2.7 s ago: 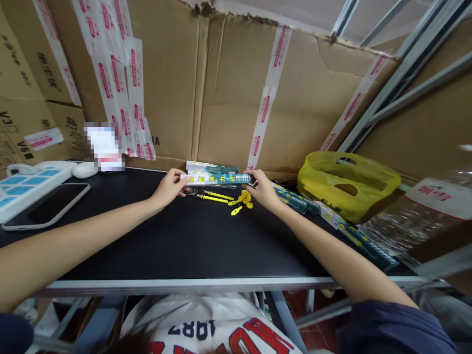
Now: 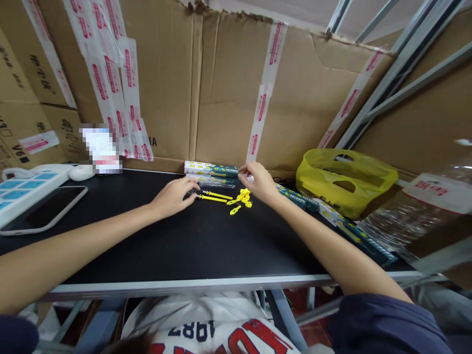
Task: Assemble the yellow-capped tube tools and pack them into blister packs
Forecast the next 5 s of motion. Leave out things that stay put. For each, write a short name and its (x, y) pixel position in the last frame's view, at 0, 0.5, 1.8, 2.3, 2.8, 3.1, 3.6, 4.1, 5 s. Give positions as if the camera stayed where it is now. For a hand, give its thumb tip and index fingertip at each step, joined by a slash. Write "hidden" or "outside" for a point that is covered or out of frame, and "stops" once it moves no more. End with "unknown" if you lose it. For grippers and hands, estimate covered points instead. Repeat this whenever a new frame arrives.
left hand: (195, 192)/(199, 190) (198, 209)/(206, 201) (200, 210)/(205, 194) (198, 206)/(202, 196) (198, 206)/(199, 204) (199, 206)/(201, 203) (196, 205)/(202, 203) (201, 208)/(200, 208) (196, 203)/(201, 201)
right hand: (240, 176)/(240, 174) (234, 198)/(232, 199) (227, 206)/(225, 203) (224, 207)/(225, 207) (234, 194)/(233, 196) (227, 204)/(229, 206) (222, 209)/(226, 212) (225, 212)/(227, 209) (253, 193)/(247, 194)

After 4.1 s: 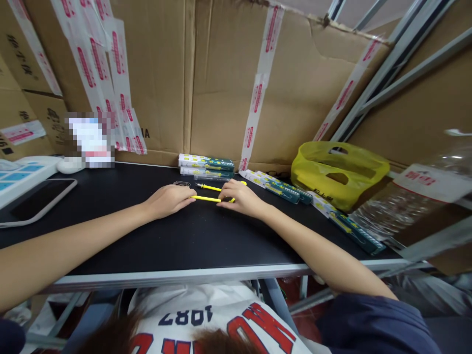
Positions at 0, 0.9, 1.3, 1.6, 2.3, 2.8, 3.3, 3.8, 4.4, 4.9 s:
yellow tube tool with metal tip: (205, 199) (199, 191) (199, 196) (198, 194) (175, 175) (178, 185) (178, 185) (179, 187) (190, 193) (195, 196)
left hand: (194, 200)/(194, 199) (190, 194)/(195, 193) (192, 197)/(193, 199) (191, 197)/(194, 198) (176, 178)/(174, 181) (178, 188)/(179, 189) (179, 188)/(178, 189) (179, 189)/(180, 190) (188, 194)/(190, 194) (192, 198)/(194, 199)
right hand: (219, 203)/(221, 201) (248, 184)/(242, 186) (239, 193)/(236, 193) (242, 192)/(239, 192) (242, 196)/(241, 194) (238, 196)/(237, 195) (237, 191)/(238, 191) (248, 193)/(244, 193) (247, 199)/(244, 198) (245, 200)/(241, 198)

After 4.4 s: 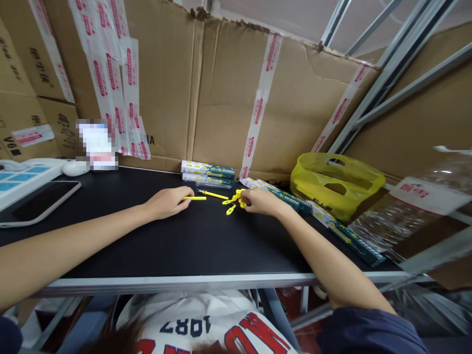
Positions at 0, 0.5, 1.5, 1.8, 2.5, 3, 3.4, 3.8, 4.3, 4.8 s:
yellow tube tool with metal tip: (192, 199) (197, 202) (202, 210) (204, 210) (203, 206) (202, 208) (201, 210) (203, 212) (203, 206) (206, 215)
small yellow ring cap: hidden (244, 205) (219, 215) (219, 212) (218, 204) (216, 207) (215, 209) (212, 212) (216, 205) (210, 215)
left hand: (190, 200)/(192, 199) (194, 204)/(196, 205) (199, 212)/(201, 211) (197, 212)/(201, 211) (200, 209)/(203, 207) (201, 211)/(205, 210) (202, 212)/(206, 211) (204, 215)/(207, 215) (201, 209)/(205, 208) (205, 214)/(210, 204)
right hand: (248, 206)/(244, 205) (246, 208)/(242, 205) (219, 219)/(217, 212) (219, 216)/(217, 212) (218, 210)/(217, 203) (216, 214)/(215, 206) (216, 216)/(215, 207) (214, 218)/(212, 211) (218, 207)/(217, 207) (210, 220)/(212, 218)

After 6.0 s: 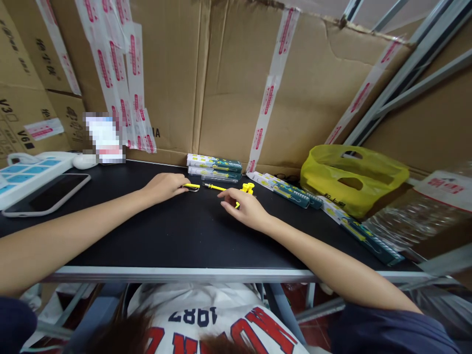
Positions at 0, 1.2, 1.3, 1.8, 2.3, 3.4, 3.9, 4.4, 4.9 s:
yellow tube tool with metal tip: (190, 186) (195, 193) (191, 185) (192, 187) (205, 210) (207, 199) (208, 199) (207, 200) (213, 204)
bent wire clip: (193, 189) (198, 198) (190, 194) stops
left hand: (188, 188)/(188, 188) (192, 193)/(193, 193) (189, 187)/(192, 186) (187, 187)/(187, 187) (199, 207)/(204, 207) (208, 199)/(213, 199) (216, 204)/(210, 209) (213, 203)/(214, 197) (214, 205)/(220, 202)
right hand: (223, 204)/(219, 199) (223, 204)/(219, 202) (224, 204)/(219, 201) (244, 181)/(241, 180) (227, 200)/(224, 199) (222, 199)/(224, 206) (221, 199)/(225, 201) (223, 201)/(231, 200) (225, 206)/(228, 207)

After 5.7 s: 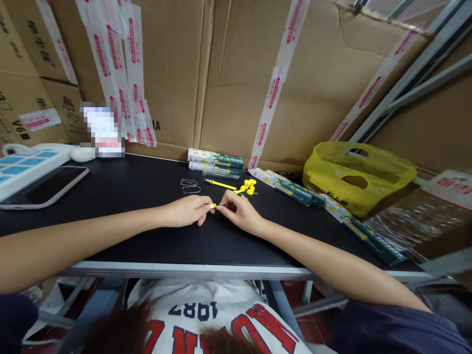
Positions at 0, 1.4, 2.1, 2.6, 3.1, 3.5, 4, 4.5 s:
left hand: (211, 206)/(212, 215) (210, 208)/(206, 215) (211, 207)/(210, 213) (210, 206)/(214, 206) (213, 207)/(214, 206) (215, 204)/(215, 203) (213, 203)/(213, 200) (213, 203)/(210, 204)
right hand: (217, 208)/(224, 210) (216, 209)/(223, 211) (218, 205)/(226, 208) (218, 203)/(227, 207) (219, 203)/(227, 207) (218, 202)/(227, 206) (220, 203)/(223, 206) (216, 208)/(215, 197)

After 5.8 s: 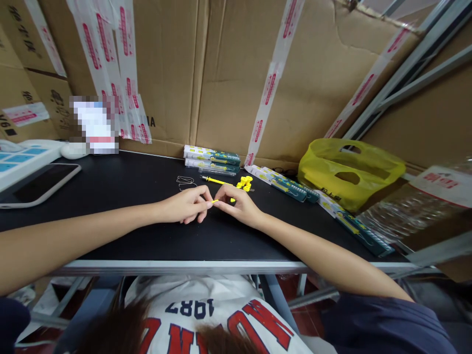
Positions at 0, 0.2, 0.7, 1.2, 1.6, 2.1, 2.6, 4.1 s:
yellow tube tool with metal tip: (213, 203) (202, 199) (208, 181) (209, 182) (198, 176) (219, 185) (216, 187) (199, 192)
small yellow ring cap: hidden (190, 201) (207, 180) (215, 195) (210, 192) hidden hidden hidden
left hand: (218, 206)/(210, 205) (210, 185)/(202, 185) (207, 178)/(199, 173) (218, 195)/(213, 192) (209, 181)/(205, 182) (213, 191)/(212, 192) (213, 193)/(213, 195) (207, 190)/(210, 189)
right hand: (214, 204)/(217, 204) (217, 197)/(222, 201) (217, 195)/(224, 200) (213, 200)/(220, 205) (210, 209)/(216, 208) (220, 191)/(222, 192) (225, 183)/(226, 185) (239, 199)/(237, 200)

